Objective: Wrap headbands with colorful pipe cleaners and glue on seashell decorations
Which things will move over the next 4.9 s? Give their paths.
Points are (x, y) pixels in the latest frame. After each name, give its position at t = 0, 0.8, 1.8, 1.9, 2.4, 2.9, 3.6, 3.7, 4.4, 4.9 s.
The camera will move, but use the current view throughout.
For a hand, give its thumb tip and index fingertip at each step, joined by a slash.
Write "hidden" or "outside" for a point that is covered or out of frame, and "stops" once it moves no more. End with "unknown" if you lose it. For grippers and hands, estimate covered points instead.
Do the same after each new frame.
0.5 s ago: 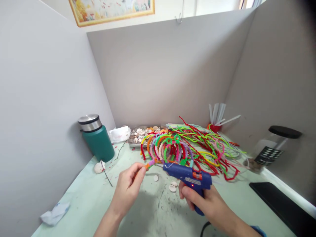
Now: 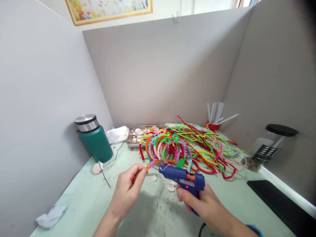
blue hot glue gun: (184, 179) (183, 178) (181, 180) (182, 178) (182, 179) (180, 181) (181, 180) (183, 177) (179, 183) (152, 221)
multicolored pipe cleaner headband: (149, 167) (149, 168) (149, 169) (149, 169) (149, 169) (148, 169) (148, 169) (148, 169) (147, 168) (135, 161)
left hand: (146, 172)/(145, 179) (147, 171)/(146, 180) (148, 172)/(146, 180) (148, 171)/(147, 180) (148, 172)/(146, 180) (147, 173)/(146, 181) (146, 172)/(147, 180) (146, 172)/(146, 180) (145, 172)/(146, 178) (131, 166)/(133, 171)
right hand: (180, 192)/(181, 198) (178, 190)/(176, 193) (177, 190)/(174, 194) (177, 187)/(174, 194) (176, 190)/(174, 195) (175, 192)/(173, 197) (176, 189)/(173, 191) (177, 187)/(173, 190) (174, 193)/(172, 189) outside/(162, 218)

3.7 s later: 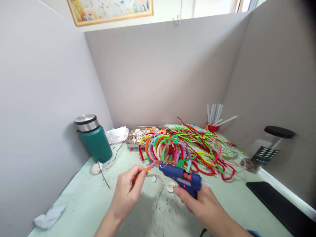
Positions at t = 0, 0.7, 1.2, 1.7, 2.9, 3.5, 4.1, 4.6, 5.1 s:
blue hot glue gun: (183, 178) (178, 183) (152, 222) (150, 224) stops
multicolored pipe cleaner headband: (148, 169) (147, 169) (135, 161) (135, 162) (144, 168) (146, 170) (143, 167) (140, 165) (146, 171)
small white seashell: (154, 178) (154, 178) (154, 178) hidden (150, 168) (150, 168) (147, 165) (144, 162) (142, 172)
left hand: (146, 173)/(146, 180) (144, 172)/(145, 178) (131, 167)/(133, 172) (131, 168)/(133, 172) (142, 172)/(144, 176) (143, 174)/(146, 178) (140, 169)/(142, 176) (134, 169)/(138, 173) (140, 170)/(142, 176)
right hand: (176, 188)/(173, 190) (174, 194)/(171, 190) outside/(161, 219) (159, 182)/(156, 184) (154, 169)/(150, 168) (155, 167)/(149, 165) (153, 167)/(147, 164) (153, 167)/(148, 152) (157, 165)/(151, 164)

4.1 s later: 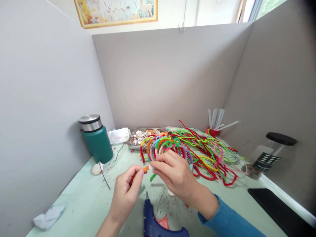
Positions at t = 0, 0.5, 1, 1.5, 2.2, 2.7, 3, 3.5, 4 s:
blue hot glue gun: (153, 226) (153, 226) (153, 226) (153, 226) (153, 226) (168, 212) (181, 172) (174, 180) (176, 176)
multicolored pipe cleaner headband: (146, 169) (144, 167) (149, 173) (148, 175) (140, 160) (138, 159) (141, 160) (145, 161) (146, 162)
small white seashell: (151, 167) (148, 164) (146, 174) (145, 166) (144, 156) (143, 154) (147, 156) (152, 158) (152, 158)
left hand: (144, 171)/(145, 178) (137, 170)/(141, 175) (144, 172)/(146, 178) (145, 175)/(140, 187) (135, 165)/(139, 167) (133, 164)/(137, 169) (135, 165)/(139, 171) (139, 168)/(142, 171) (140, 168)/(143, 171)
right hand: (156, 169)/(151, 166) (156, 169)/(152, 153) (160, 167)/(154, 166) (159, 170)/(152, 167) (160, 184)/(164, 182) (174, 220)/(167, 205) (177, 184)/(168, 182) (168, 193)/(165, 198) (168, 189)/(170, 199)

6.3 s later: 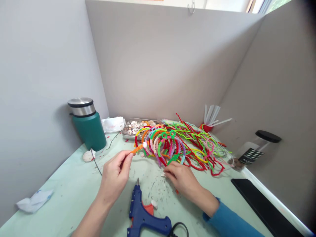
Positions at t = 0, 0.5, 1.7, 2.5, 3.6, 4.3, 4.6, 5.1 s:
blue hot glue gun: (142, 217) (142, 217) (142, 217) (142, 217) (142, 217) (139, 212) (166, 165) (174, 152)
multicolored pipe cleaner headband: (139, 148) (139, 149) (139, 154) (141, 149) (145, 141) (135, 145) (133, 142) (138, 144)
small white seashell: (145, 144) (146, 145) hidden (146, 148) (151, 141) (144, 146) (140, 141) (145, 144)
small white seashell: (165, 174) (160, 170) (140, 153) (135, 149) (141, 141) (138, 144) (136, 141) (142, 142)
left hand: (133, 156)/(134, 158) (133, 156)/(135, 157) (136, 159)/(141, 156) (126, 153)/(131, 148) (128, 153)/(132, 147) (121, 150)/(123, 158) (122, 149)/(124, 153) (131, 152)/(133, 155)
right hand: (167, 173)/(164, 174) (163, 170)/(160, 171) (147, 154)/(140, 152) (149, 151)/(149, 151) (152, 147)/(152, 148) (157, 211)/(153, 209) (174, 175)/(168, 174) (166, 160)/(161, 161)

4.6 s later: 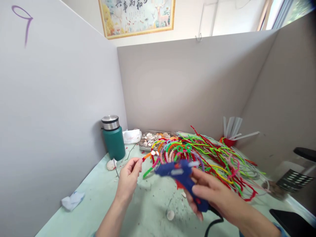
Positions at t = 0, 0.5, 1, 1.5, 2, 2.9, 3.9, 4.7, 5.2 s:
blue hot glue gun: (182, 175) (188, 165) (187, 170) (184, 172) (185, 170) (186, 170) (177, 192) (155, 218) (155, 218)
multicolored pipe cleaner headband: (151, 154) (155, 156) (156, 156) (157, 158) (158, 159) (159, 159) (153, 155) (154, 155) (160, 161)
small white seashell: (153, 153) (158, 155) (159, 154) (162, 154) (163, 155) (163, 155) (156, 151) (157, 151) (165, 157)
small cream seashell: (184, 194) (184, 194) (184, 194) (184, 194) (184, 194) (184, 194) hidden (179, 191) (166, 164)
left hand: (141, 160)/(143, 164) (149, 163)/(150, 166) (150, 165)/(150, 170) (152, 167)/(152, 172) (152, 167)/(154, 171) (152, 167)/(153, 172) (147, 164)/(147, 166) (147, 165)/(147, 166) (153, 168)/(154, 169)
right hand: (191, 189)/(185, 188) (182, 174)/(177, 174) (177, 178)/(177, 183) (175, 181)/(177, 186) (176, 182)/(175, 181) (177, 179)/(175, 176) (170, 205)/(175, 203) (181, 192)/(180, 195) (169, 165)/(166, 165)

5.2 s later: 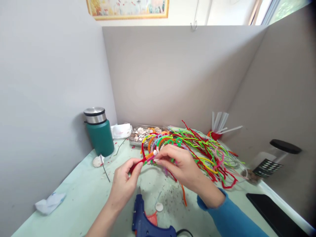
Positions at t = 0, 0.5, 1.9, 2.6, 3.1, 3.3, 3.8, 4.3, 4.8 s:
multicolored pipe cleaner headband: (151, 156) (152, 159) (152, 161) (152, 156) (145, 150) (144, 152) (142, 153) (147, 142) (145, 141)
small white seashell: hidden hidden hidden (157, 154) (151, 150) (149, 151) (147, 153) (154, 143) (152, 143)
small white seashell: (155, 152) hidden hidden hidden (141, 150) (139, 152) (138, 153) (145, 141) (144, 141)
small cream seashell: (156, 160) (153, 162) (154, 160) (149, 155) (134, 154) (134, 152) (136, 148) (137, 144) (136, 143)
left hand: (142, 164)/(144, 165) (145, 165)/(147, 167) (145, 165)/(147, 169) (140, 162)/(141, 169) (136, 159)/(131, 146) (137, 161)/(138, 152) (133, 160)/(136, 152) (134, 156)/(137, 158) (131, 156)/(133, 156)
right hand: (160, 161)/(156, 161) (156, 161)/(155, 163) (157, 159)/(152, 157) (157, 158)/(152, 149) (156, 159)/(160, 167) (155, 160)/(159, 169) (154, 162)/(156, 170) (159, 152)/(160, 159) (154, 161)/(153, 163)

